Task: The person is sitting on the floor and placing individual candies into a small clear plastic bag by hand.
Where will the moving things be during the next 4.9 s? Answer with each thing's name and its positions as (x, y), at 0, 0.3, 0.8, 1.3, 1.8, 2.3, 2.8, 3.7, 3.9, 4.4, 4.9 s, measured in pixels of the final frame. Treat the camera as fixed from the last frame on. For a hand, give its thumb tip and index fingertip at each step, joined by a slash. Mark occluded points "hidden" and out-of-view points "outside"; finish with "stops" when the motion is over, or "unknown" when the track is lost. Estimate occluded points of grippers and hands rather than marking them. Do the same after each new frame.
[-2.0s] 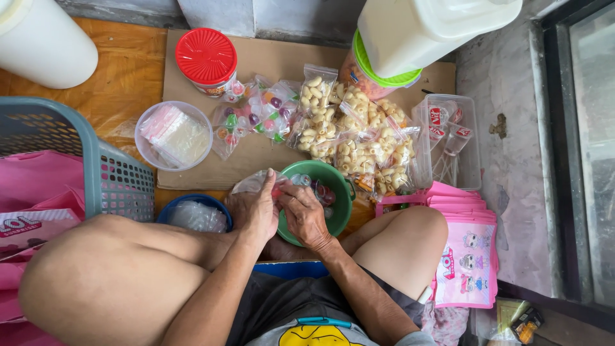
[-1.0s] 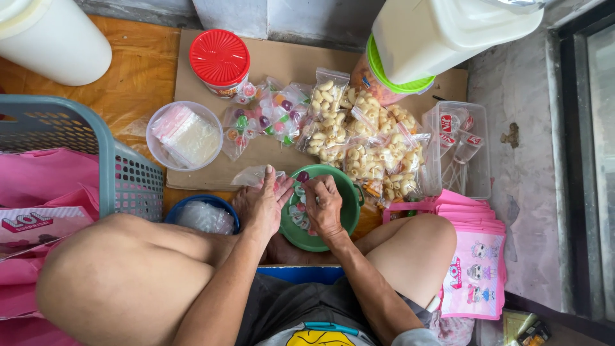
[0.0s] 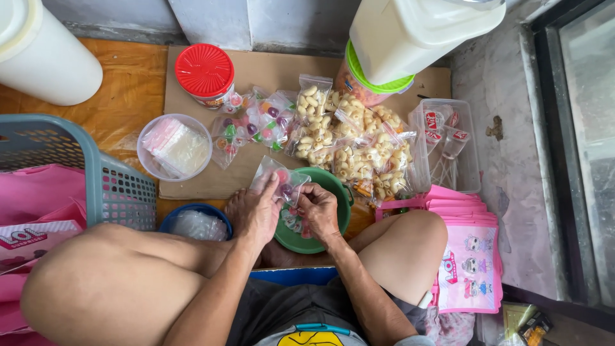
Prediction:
small clear zip bag: (278, 180) (279, 185) (262, 182) (260, 182) (266, 182) (266, 182) (268, 184) (275, 184) (270, 182) (272, 183) (268, 181)
red jelly cup candy: (282, 177) (278, 181) (258, 176) (257, 179) (266, 179) (262, 179) (265, 180) (273, 181) (268, 177) (266, 179) (260, 176)
purple jelly cup candy: (286, 190) (284, 199) (269, 194) (253, 189) (262, 190) (257, 189) (259, 190) (268, 192) (265, 189) (263, 191) (256, 188)
white jelly cup candy: hidden hidden hidden (296, 197) (290, 192) (291, 191) (294, 190) (293, 191) (284, 188) (272, 185) hidden
left hand: (275, 171)/(274, 169) (291, 178)/(271, 178) (273, 172)/(263, 174) (273, 174)/(264, 175) (283, 180)/(270, 180) (275, 179)/(263, 181) (282, 175)/(270, 179) (294, 183)/(279, 179) (287, 180)/(270, 177) (293, 188)/(274, 182) (283, 183)/(264, 177)
right hand: (292, 193)/(294, 193) (296, 201)/(286, 199) (293, 218)/(298, 213) (305, 195)/(303, 196) (296, 191)/(294, 194) (298, 191)/(296, 194) (302, 189)/(300, 192) (301, 188)/(298, 192) (285, 192)/(286, 185) (289, 195)/(283, 189) (289, 222)/(286, 210)

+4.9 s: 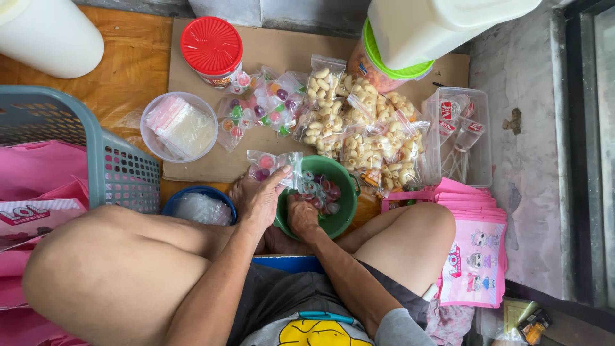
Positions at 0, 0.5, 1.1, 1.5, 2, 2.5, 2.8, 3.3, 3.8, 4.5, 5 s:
small clear zip bag: (274, 167) (275, 169) (271, 168) (274, 170) (277, 170) (277, 170) (281, 169) (281, 166) (291, 175) (307, 184) (314, 189)
red jelly cup candy: (266, 161) (265, 163) (263, 161) (267, 162) (269, 161) (271, 161) (276, 161) (275, 161) (283, 170) hidden hidden
purple jelly cup candy: (261, 174) (261, 176) (259, 174) (263, 173) (264, 173) (265, 172) (270, 172) (270, 173) (286, 187) (299, 198) hidden
white jelly cup candy: hidden hidden (311, 171) (303, 176) (300, 174) (298, 173) (298, 170) (294, 163) hidden hidden hidden
left hand: (290, 170)/(270, 163) (291, 168)/(273, 163) (292, 171)/(273, 166) (278, 170)/(268, 169) (297, 172)/(281, 165) (295, 171)/(281, 169) (299, 172)/(281, 165) (290, 164)/(275, 158) (298, 167)/(287, 160) (304, 176)/(298, 171) (315, 181)/(307, 182)
right hand: (292, 208)/(290, 196) (293, 201)/(298, 187) (309, 179)/(316, 167) (302, 185)/(308, 170) (306, 177)/(308, 169) (305, 179)/(307, 171) (304, 178)/(308, 172) (294, 177)/(301, 169) (314, 171)/(311, 170) (316, 174)/(315, 179) (326, 181)/(333, 175)

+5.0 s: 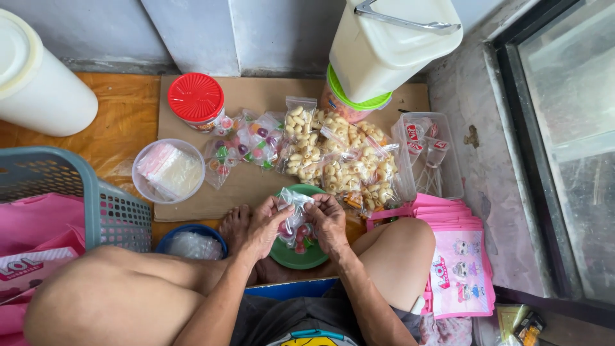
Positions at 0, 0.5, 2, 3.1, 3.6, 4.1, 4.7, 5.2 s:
small clear zip bag: (295, 212) (292, 217) (290, 219) (289, 221) (291, 217) (292, 218) (285, 223) (243, 169)
left hand: (295, 205)/(288, 206) (299, 208)/(293, 196) (298, 213)/(289, 203) (293, 217)/(284, 212) (282, 206)/(273, 202) (291, 211)/(286, 208) (280, 204)/(281, 197) (215, 217)/(208, 189)
right hand: (306, 204)/(312, 198) (305, 207)/(312, 200) (303, 210)/(311, 202) (300, 219)/(299, 222) (311, 217)/(309, 219) (302, 218)/(303, 226) (292, 220)/(289, 226) (286, 170)/(299, 159)

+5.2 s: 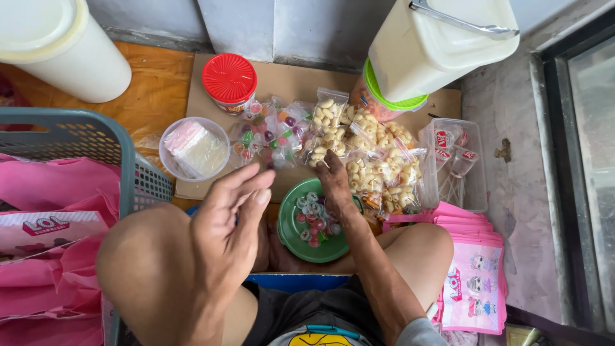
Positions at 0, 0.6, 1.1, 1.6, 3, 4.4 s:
small clear zip bag: hidden hidden (201, 222) (202, 149) (324, 182) (270, 198)
left hand: (264, 196)/(257, 167) (206, 224)/(197, 217) (199, 224)/(197, 224) (185, 160)/(179, 156) (322, 190)/(315, 206) (281, 190)/(281, 197)
right hand: (318, 160)/(329, 150) (321, 224)/(323, 222) (331, 221)/(330, 222) (316, 178)/(309, 185) (337, 192)/(342, 192) (312, 223)/(323, 219)

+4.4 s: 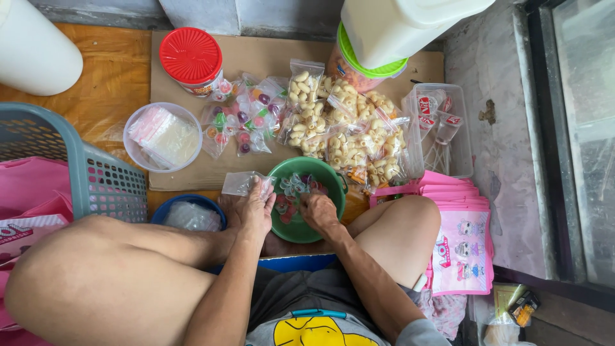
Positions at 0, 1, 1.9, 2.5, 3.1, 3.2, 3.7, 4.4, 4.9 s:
small clear zip bag: (247, 185) (261, 182) (268, 179) (284, 166) (286, 173) (284, 174) (265, 176) (266, 179) (279, 177)
green jelly cup candy: hidden hidden (275, 180) (291, 164) (276, 166) (277, 166) (253, 168) (253, 172) (266, 170)
purple jelly cup candy: hidden hidden (288, 189) (292, 177) (289, 179) (286, 183) (255, 178) (256, 183) (268, 181)
left hand: (258, 175)/(259, 183) (277, 174)/(282, 180) (284, 174)/(286, 177) (280, 165)/(279, 158) (284, 173)/(268, 171) (285, 173)/(268, 172) (273, 177)/(259, 172) (277, 170)/(249, 168) (291, 173)/(264, 168)
right hand: (297, 205)/(308, 200) (308, 185)/(305, 171) (290, 194)/(292, 188) (297, 178)/(298, 177) (298, 185)/(296, 188) (300, 189)/(296, 197) (300, 200)/(297, 194) (309, 194)/(310, 192) (295, 184)/(296, 184)

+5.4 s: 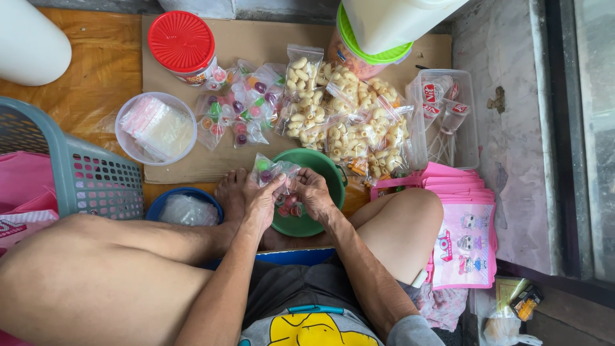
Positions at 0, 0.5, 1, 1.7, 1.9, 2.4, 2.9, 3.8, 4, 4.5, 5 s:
small clear zip bag: (275, 174) (273, 175) (267, 173) (269, 174) (269, 174) (273, 173) (277, 174) (270, 171) (276, 172) (298, 184) (296, 185)
green jelly cup candy: (262, 164) (257, 167) (251, 167) (256, 166) (257, 166) (261, 167) (263, 165) (254, 165) (260, 166) (288, 194) hidden
white jelly cup candy: (287, 180) (275, 172) hidden hidden hidden hidden hidden hidden hidden hidden hidden
left hand: (289, 172)/(268, 166) (283, 173)/(259, 166) (278, 172)/(252, 162) (282, 173)/(257, 163) (283, 173)/(257, 162) (284, 173)/(265, 169) (284, 173)/(266, 170) (285, 169)/(259, 163) (282, 167)/(265, 168) (295, 172)/(295, 172) (289, 172)/(288, 174)
right hand: (282, 181)/(291, 176) (293, 181)/(291, 184) (298, 193)/(309, 191) (285, 185)/(292, 172) (288, 179)/(288, 174) (288, 182)/(290, 173) (293, 174)/(293, 173) (303, 171)/(290, 169) (292, 175)/(292, 177) (305, 171)/(314, 161) (309, 171)/(317, 164)

